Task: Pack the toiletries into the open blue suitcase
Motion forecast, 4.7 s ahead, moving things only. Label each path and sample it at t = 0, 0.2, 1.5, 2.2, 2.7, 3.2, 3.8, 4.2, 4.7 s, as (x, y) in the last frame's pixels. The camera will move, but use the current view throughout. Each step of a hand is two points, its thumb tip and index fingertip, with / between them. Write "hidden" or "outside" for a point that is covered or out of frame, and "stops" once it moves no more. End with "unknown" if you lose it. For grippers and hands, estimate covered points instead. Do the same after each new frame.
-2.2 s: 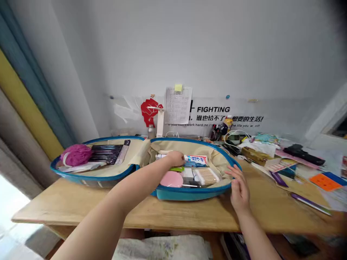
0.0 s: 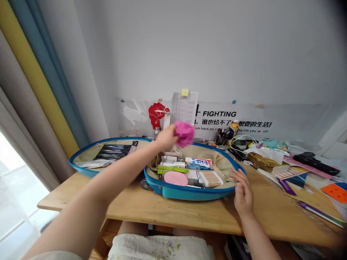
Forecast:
pink mesh bath pouf: (184, 134) (212, 149) (211, 159) stops
white flat packet: (95, 164) (95, 164) hidden (197, 154) (193, 160) stops
pack of dark toothbrushes: (115, 152) (115, 152) (115, 152) (115, 152) (115, 152) (115, 153) (116, 147) (160, 147) (170, 163)
left hand: (178, 136)/(176, 131) (207, 151)/(205, 145) (111, 150)/(107, 149) (192, 155)/(196, 150) (202, 171)/(200, 163) (130, 154)/(129, 150) (120, 150)/(122, 145) (145, 155)/(157, 146) (152, 169)/(169, 168)

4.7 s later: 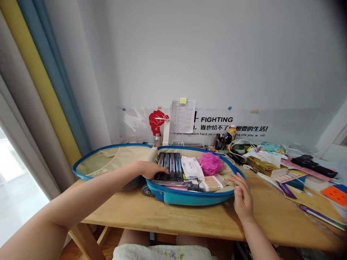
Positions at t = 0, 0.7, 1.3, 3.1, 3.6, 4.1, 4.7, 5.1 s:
pack of dark toothbrushes: (170, 168) (172, 169) (208, 173) (208, 173) (208, 173) (207, 172) (217, 170) (155, 153)
left hand: (153, 175)/(169, 174) (172, 166)/(171, 159) (130, 181)/(133, 179) (146, 192)/(149, 185) (146, 191)/(150, 185) (144, 190)/(150, 184) (122, 186)/(126, 177) (123, 187)/(126, 177)

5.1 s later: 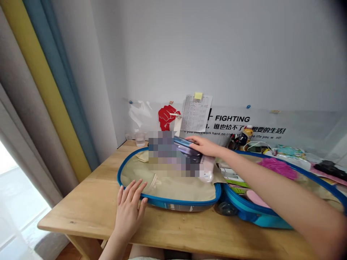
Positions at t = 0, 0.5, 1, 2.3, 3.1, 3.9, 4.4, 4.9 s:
pink mesh bath pouf: (279, 168) (279, 168) (279, 168) (279, 168) (279, 168) (279, 168) (279, 168) (220, 163)
white flat packet: (260, 176) (260, 176) (260, 176) (253, 168) (149, 182) (150, 184) (154, 182) (154, 182)
pack of dark toothbrushes: (181, 156) (159, 163) (158, 164) (162, 165) stops
left hand: (143, 197)/(146, 184) (143, 196)/(146, 184) (143, 196)/(146, 184) (144, 196)/(146, 184) (142, 197)/(139, 180) (146, 199)/(147, 189) stops
right hand: (192, 144)/(186, 140) (165, 155)/(163, 157) (158, 172)/(160, 158) (250, 163)/(249, 157) (159, 189)/(151, 178) (154, 177)/(149, 170) (237, 154)/(244, 147) unknown

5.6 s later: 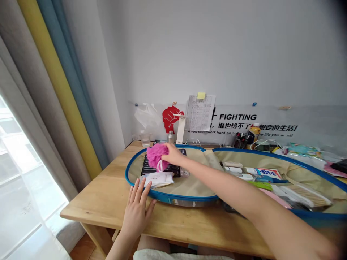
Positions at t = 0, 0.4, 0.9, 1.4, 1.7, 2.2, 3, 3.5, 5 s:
pink mesh bath pouf: (157, 155) (139, 165) stops
toothpaste tube: (264, 173) (264, 173) (264, 173) (264, 173) (263, 170) (264, 157) (165, 166) (164, 174) (166, 174)
right hand: (163, 157)/(162, 145) (140, 168)/(140, 162) (206, 145)/(202, 144) (261, 166)/(259, 167) (258, 173)/(259, 171) (260, 158)/(260, 157) (163, 170)/(161, 163) (161, 175)/(158, 170) (246, 170)/(245, 169)

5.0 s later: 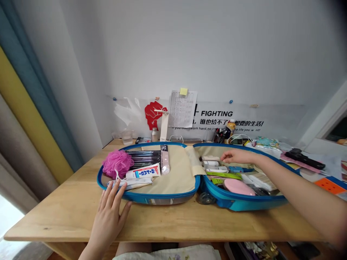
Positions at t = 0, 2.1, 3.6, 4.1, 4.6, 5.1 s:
pink oval soap case: (239, 188) (240, 174) (163, 180) stops
slim lime green razor: (223, 175) (223, 175) (223, 175) (223, 175) (218, 177) (207, 155)
right hand: (221, 163)/(220, 162) (241, 169)/(237, 171) (172, 158)/(167, 157) (223, 176)/(221, 171) (227, 181)/(224, 176) (216, 157)/(213, 154)

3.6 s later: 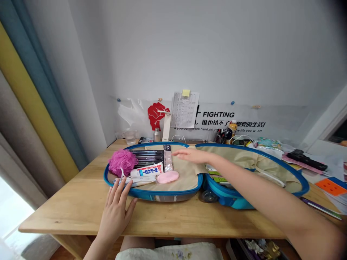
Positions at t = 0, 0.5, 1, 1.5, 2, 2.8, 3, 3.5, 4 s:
slim lime green razor: (214, 173) (214, 173) (221, 174) (210, 153) (167, 177) (170, 174) stops
slim lime green razor: (220, 179) (220, 179) (220, 179) (220, 179) (220, 179) (220, 179) (220, 179) (224, 179) (194, 163)
right hand: (176, 157)/(170, 156) (225, 175)/(223, 170) (228, 179)/(226, 175) (218, 156)/(215, 154) (173, 173)/(169, 173) (202, 150)/(201, 151) (222, 170)/(221, 169) (232, 183)/(229, 179) (200, 165)/(197, 162)

